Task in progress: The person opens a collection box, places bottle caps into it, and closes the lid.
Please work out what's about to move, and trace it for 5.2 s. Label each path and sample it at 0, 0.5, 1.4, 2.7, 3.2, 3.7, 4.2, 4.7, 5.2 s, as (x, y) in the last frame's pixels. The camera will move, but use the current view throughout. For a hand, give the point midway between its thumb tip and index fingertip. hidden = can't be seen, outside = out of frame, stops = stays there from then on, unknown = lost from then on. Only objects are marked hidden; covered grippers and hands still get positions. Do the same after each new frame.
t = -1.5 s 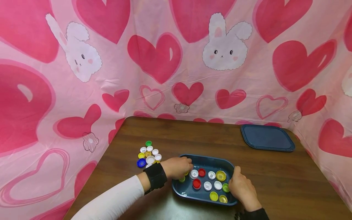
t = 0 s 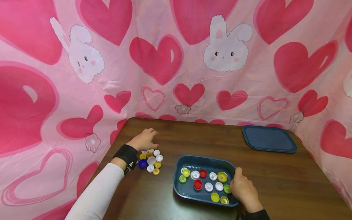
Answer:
green bottle cap: hidden hidden hidden (185, 161) (187, 182) (186, 184) (184, 186) stops
left hand: (155, 142) (152, 140) (152, 144) (185, 166) (188, 188) (187, 196) (188, 191) (176, 164) (152, 149)

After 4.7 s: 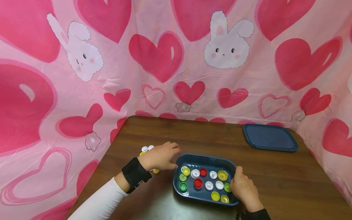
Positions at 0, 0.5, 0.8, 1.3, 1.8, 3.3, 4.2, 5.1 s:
white bottle cap: (145, 149) (145, 149) (145, 149) (145, 149) (145, 149) (165, 147) (186, 181) hidden
left hand: (176, 163) (153, 148) (147, 148) (144, 150) (144, 151) (165, 151) (184, 189) (189, 193)

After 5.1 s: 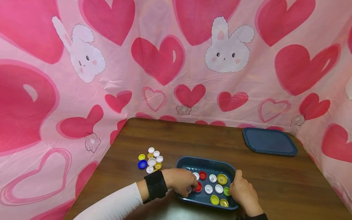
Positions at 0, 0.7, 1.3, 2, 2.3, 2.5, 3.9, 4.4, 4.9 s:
white bottle cap: (151, 150) (151, 150) (151, 150) (151, 150) (151, 150) (151, 150) (151, 148) (170, 149) (190, 173)
left hand: (189, 196) (188, 189) (170, 165) (150, 151) (150, 152) (151, 152) (150, 152) (171, 155) (190, 181)

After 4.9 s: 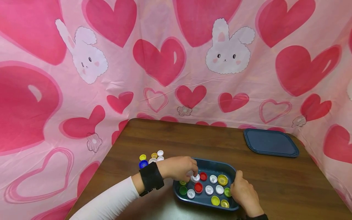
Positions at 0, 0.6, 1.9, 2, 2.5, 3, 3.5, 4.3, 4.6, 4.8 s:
white bottle cap: (190, 174) (192, 183) stops
yellow bottle cap: (143, 157) (143, 157) hidden hidden hidden hidden hidden hidden hidden (148, 151)
left hand: (191, 181) (192, 191) (169, 162) (165, 159) (147, 156) (143, 158) (144, 159) (144, 159) (143, 158) (145, 155)

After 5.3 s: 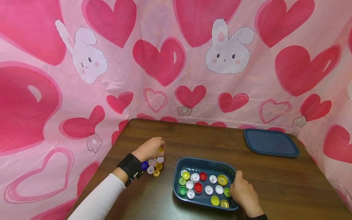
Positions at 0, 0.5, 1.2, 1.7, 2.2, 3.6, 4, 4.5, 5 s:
yellow bottle cap: (161, 150) (186, 160) (206, 179) (206, 180) stops
left hand: (161, 154) (187, 166) (206, 186) (207, 190) (208, 182) (143, 166) stops

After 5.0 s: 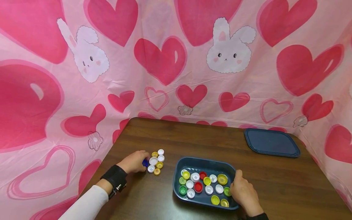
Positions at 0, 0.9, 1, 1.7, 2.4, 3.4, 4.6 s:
blue bottle cap: (146, 163) (177, 153) (184, 155) (212, 175) hidden (216, 184) (216, 184)
left hand: (144, 166) (177, 156) (184, 159) (212, 180) (219, 188) (187, 160) (152, 156)

